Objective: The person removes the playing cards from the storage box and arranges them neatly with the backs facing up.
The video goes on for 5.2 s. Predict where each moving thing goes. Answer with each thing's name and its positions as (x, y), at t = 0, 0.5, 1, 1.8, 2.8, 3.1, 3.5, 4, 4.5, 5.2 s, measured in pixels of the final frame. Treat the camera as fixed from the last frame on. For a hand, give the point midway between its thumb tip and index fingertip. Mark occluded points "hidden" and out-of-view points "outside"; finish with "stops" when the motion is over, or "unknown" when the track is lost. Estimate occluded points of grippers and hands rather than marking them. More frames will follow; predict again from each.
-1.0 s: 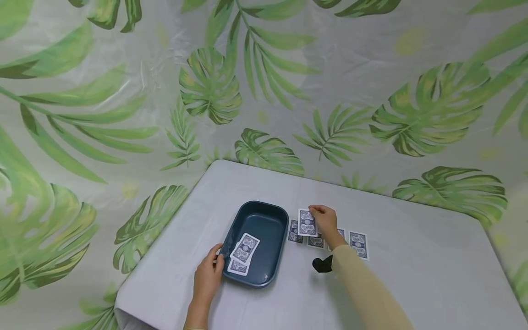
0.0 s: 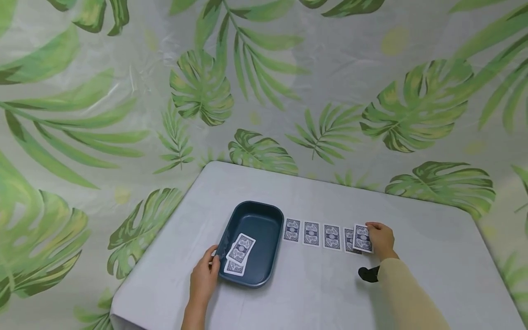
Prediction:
blue-backed playing card: (363, 238) (376, 248) stops
right hand: (371, 225) (382, 234) (384, 234) (377, 224) (272, 204) (261, 213) (255, 220) (252, 235) (252, 245) (253, 243)

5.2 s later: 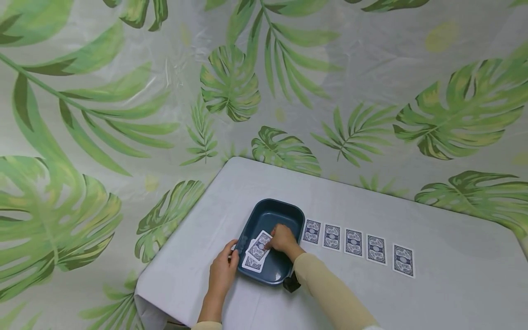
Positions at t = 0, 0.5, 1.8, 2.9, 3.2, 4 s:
blue-backed playing card: (261, 245) (261, 240) (336, 221) (410, 252) (421, 260) (433, 270)
right hand: (272, 241) (273, 230) (346, 207) (419, 239) (430, 247) (444, 256)

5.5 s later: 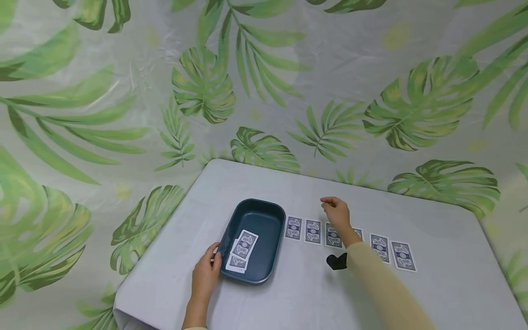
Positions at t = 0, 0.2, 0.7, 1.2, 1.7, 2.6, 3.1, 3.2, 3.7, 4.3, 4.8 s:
blue-backed playing card: (244, 245) (244, 245) (244, 245) (244, 245) (244, 245) (245, 244) (245, 240) (244, 238) (246, 235) (245, 235) (261, 224)
right hand: (325, 201) (306, 200) (274, 208) (256, 223) (253, 232) (254, 243) (255, 236) (255, 233) (257, 222) (257, 224) (272, 214)

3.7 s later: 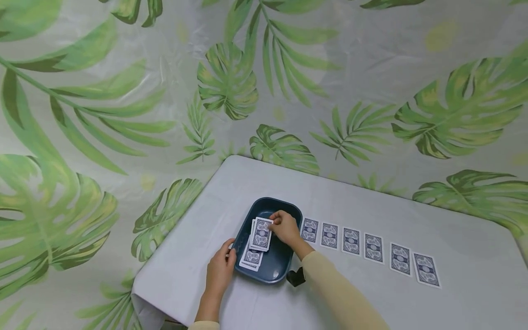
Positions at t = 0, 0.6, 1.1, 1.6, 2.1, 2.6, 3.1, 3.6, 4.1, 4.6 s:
blue-backed playing card: (262, 234) (261, 234) (277, 224) (308, 224) (312, 238) (306, 256) (303, 261) stops
right hand: (273, 222) (274, 224) (290, 215) (320, 213) (325, 226) (319, 244) (317, 249) (317, 250) (312, 236) (293, 222)

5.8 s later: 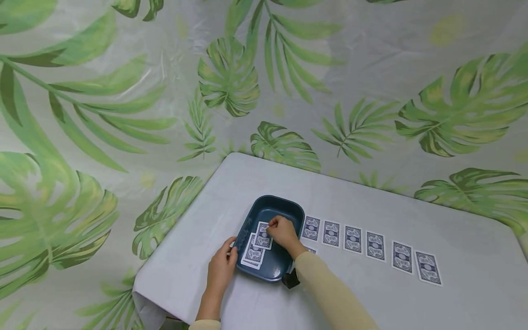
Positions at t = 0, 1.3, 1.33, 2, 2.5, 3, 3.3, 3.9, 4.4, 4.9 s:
blue-backed playing card: (264, 236) (263, 240) (262, 240) (267, 237) (288, 231) (314, 239) (321, 247) (328, 260) (328, 264) (328, 266)
right hand: (272, 226) (276, 229) (276, 228) (278, 221) (301, 216) (325, 222) (333, 232) (341, 247) (342, 253) (344, 253)

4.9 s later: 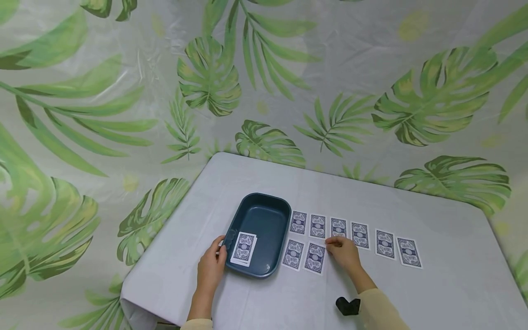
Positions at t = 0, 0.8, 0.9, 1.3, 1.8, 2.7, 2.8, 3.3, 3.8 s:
right hand: (330, 244) (307, 219) (299, 214) (268, 215) (255, 229) (255, 240) (256, 239) (258, 233) (256, 225)

